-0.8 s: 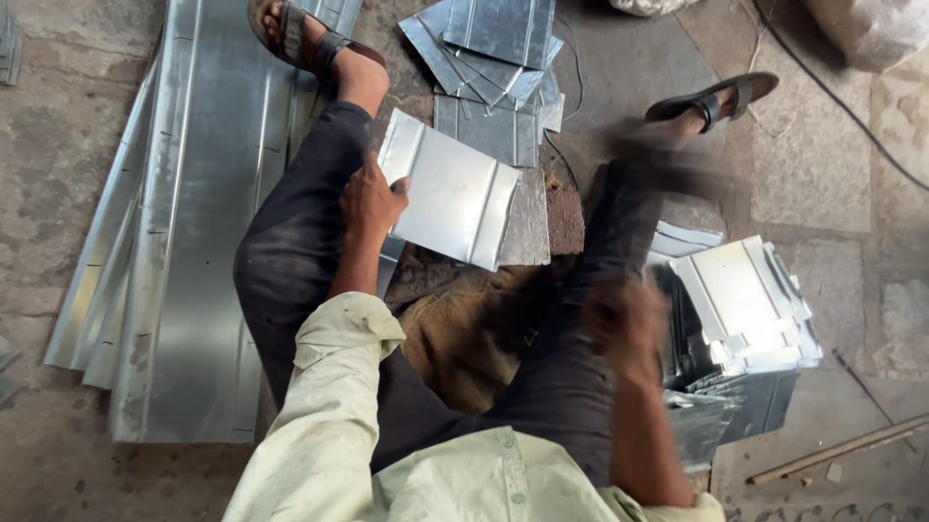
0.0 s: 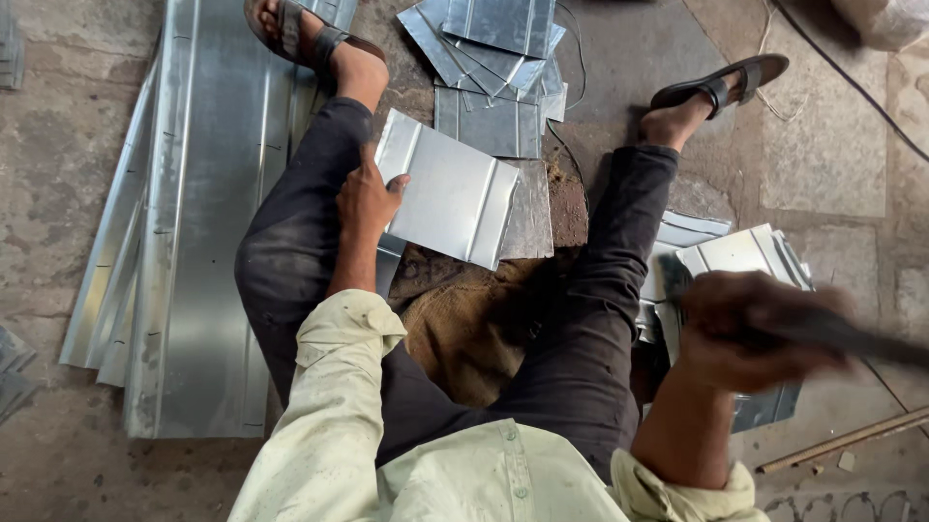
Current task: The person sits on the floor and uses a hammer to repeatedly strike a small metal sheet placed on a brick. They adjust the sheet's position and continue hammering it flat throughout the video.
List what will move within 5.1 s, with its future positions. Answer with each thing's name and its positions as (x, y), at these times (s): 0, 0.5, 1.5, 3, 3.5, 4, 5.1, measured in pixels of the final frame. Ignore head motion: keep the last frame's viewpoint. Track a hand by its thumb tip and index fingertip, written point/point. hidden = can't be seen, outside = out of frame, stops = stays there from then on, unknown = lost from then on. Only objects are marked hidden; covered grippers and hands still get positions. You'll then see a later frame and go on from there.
dark hammer: (864, 342) (629, 180) (821, 309) (558, 249) (822, 402) (683, 210) (531, 243)
small ribbed metal sheet: (446, 188) (447, 187) (446, 200) (446, 192) (444, 178) (443, 177) (435, 166)
left hand: (407, 179)/(368, 144) (408, 179)/(373, 142) (407, 189)/(385, 143) (412, 204)/(375, 139) (412, 189)/(371, 135) (409, 189)/(370, 140) (401, 181)/(376, 136)
right hand: (830, 365)/(765, 304) (624, 257)/(604, 273) (688, 282)/(673, 252) (553, 299)/(549, 305) (650, 337)/(628, 316) (645, 317)/(613, 305) (539, 291)/(534, 302)

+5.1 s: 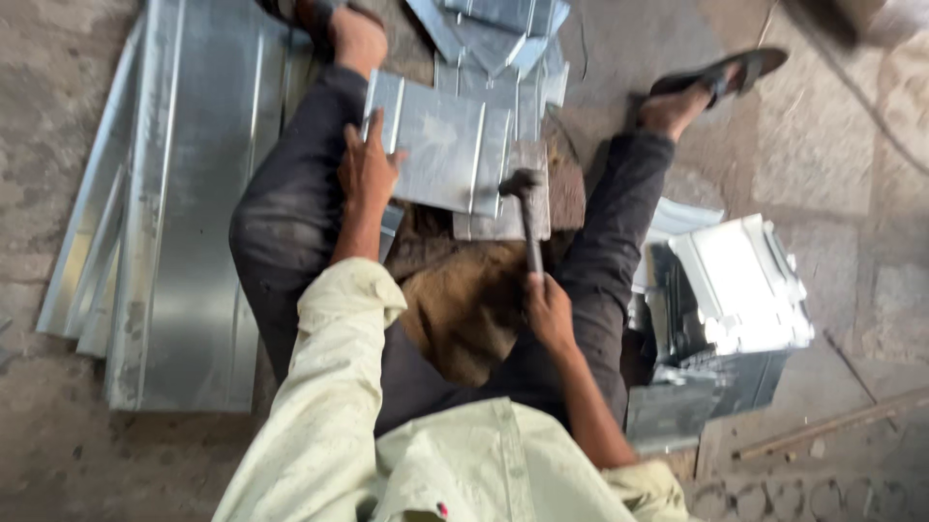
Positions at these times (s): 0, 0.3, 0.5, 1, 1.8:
dark hammer: (530, 225) (804, 202) (773, 355) (668, 220) (525, 223)
right hand: (537, 273)/(531, 284) (682, 307)/(658, 296) (624, 305)/(609, 299) (610, 316)/(595, 300) (531, 259)/(532, 262)

